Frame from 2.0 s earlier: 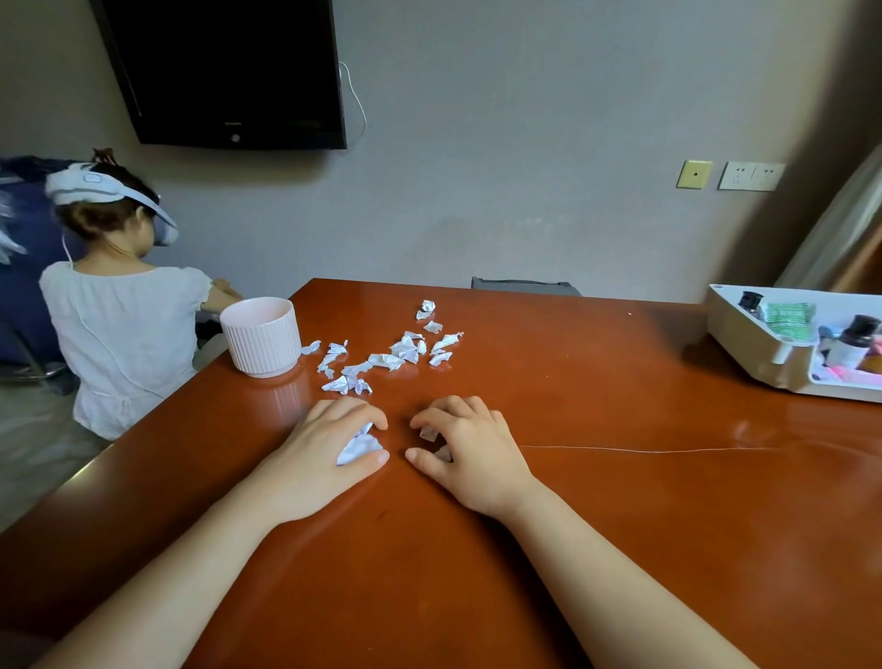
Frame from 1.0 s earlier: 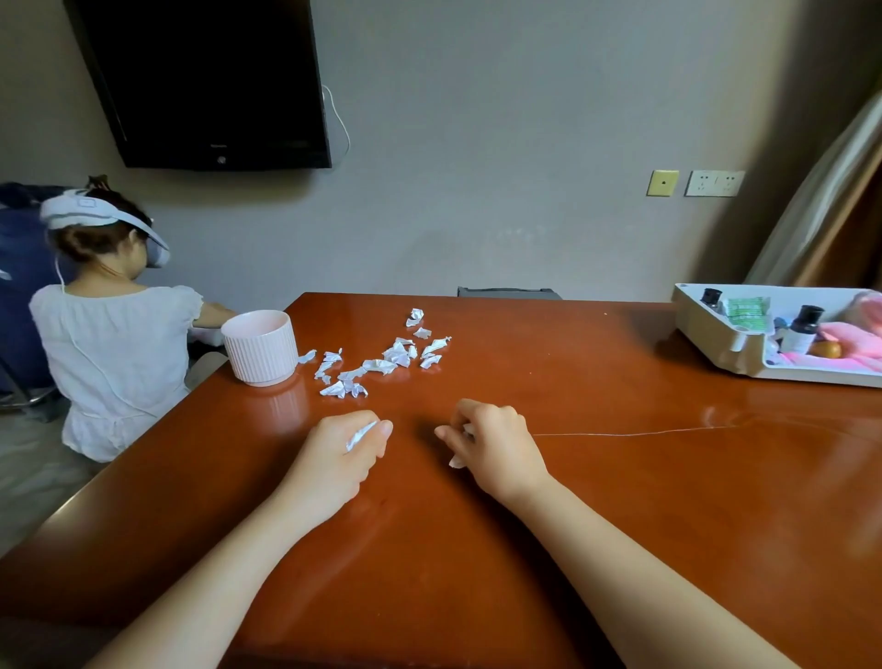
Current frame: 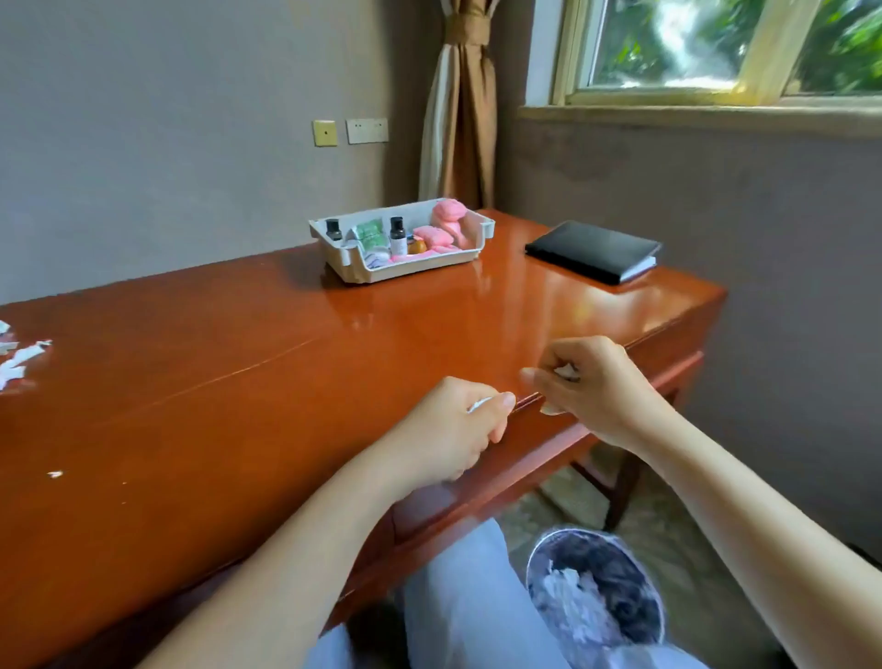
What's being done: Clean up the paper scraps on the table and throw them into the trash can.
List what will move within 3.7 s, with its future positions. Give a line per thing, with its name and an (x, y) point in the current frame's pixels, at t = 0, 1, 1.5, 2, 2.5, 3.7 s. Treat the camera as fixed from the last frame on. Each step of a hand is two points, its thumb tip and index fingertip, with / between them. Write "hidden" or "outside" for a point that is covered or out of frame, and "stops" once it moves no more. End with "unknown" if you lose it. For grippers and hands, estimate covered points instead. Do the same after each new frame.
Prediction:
handful of white paper scraps: (480, 404) (590, 522) hidden hidden hidden hidden
handful of white paper scraps: (564, 378) (634, 537) hidden hidden hidden hidden
left hand: (507, 389)/(491, 432) (598, 526)/(590, 526) (599, 528)/(596, 522) (620, 465)/(626, 471) (448, 394)/(459, 388) outside
right hand: (519, 371)/(556, 391) (626, 536)/(632, 544) (632, 532)/(624, 527) (627, 456)/(610, 453) (485, 372)/(469, 379) outside

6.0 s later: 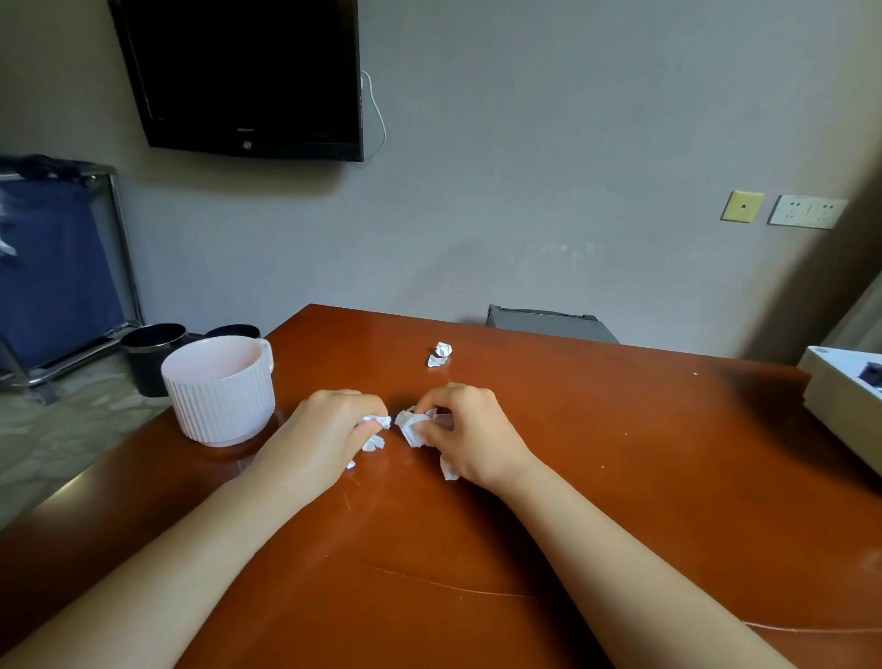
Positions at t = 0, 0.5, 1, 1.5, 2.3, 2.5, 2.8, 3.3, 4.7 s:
bunch of crumpled white paper scraps: (372, 426) (452, 407) outside hidden hidden hidden hidden hidden hidden
long clump of white paper scraps: (425, 432) (560, 416) outside hidden hidden hidden outside hidden hidden
left hand: (375, 417)/(382, 420) (469, 398)/(480, 417) outside unknown
right hand: (427, 421)/(412, 425) (558, 399)/(559, 417) outside unknown

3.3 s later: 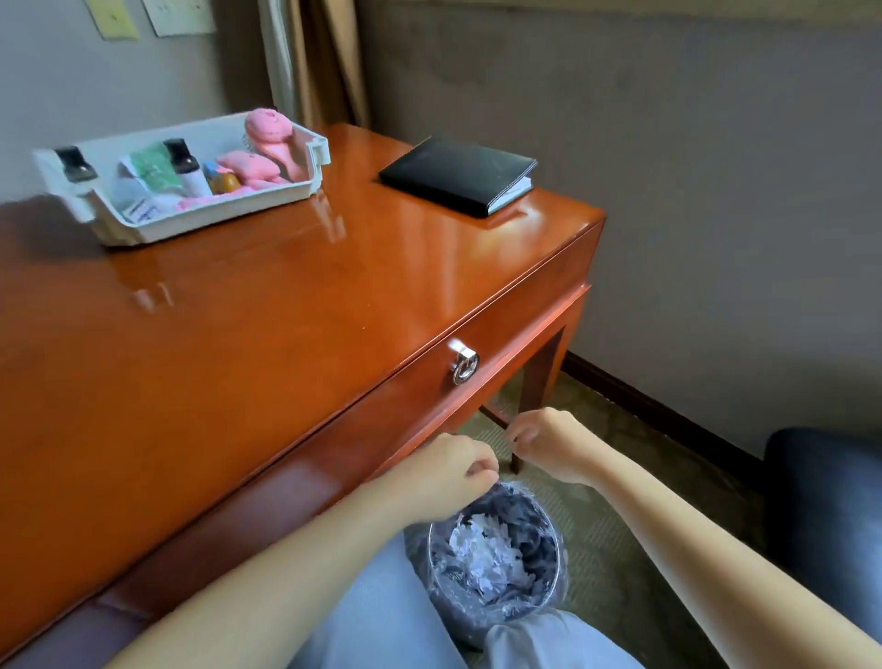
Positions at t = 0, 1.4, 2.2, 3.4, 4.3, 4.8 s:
bunch of small white paper bits: outside outside outside outside outside (216, 385)
crumpled white paper scraps: outside outside outside outside outside (351, 335)
left hand: (494, 470)/(500, 472) outside outside outside outside (272, 333)/(215, 403)
right hand: (522, 443)/(507, 446) outside outside outside outside (322, 355)/(319, 358)

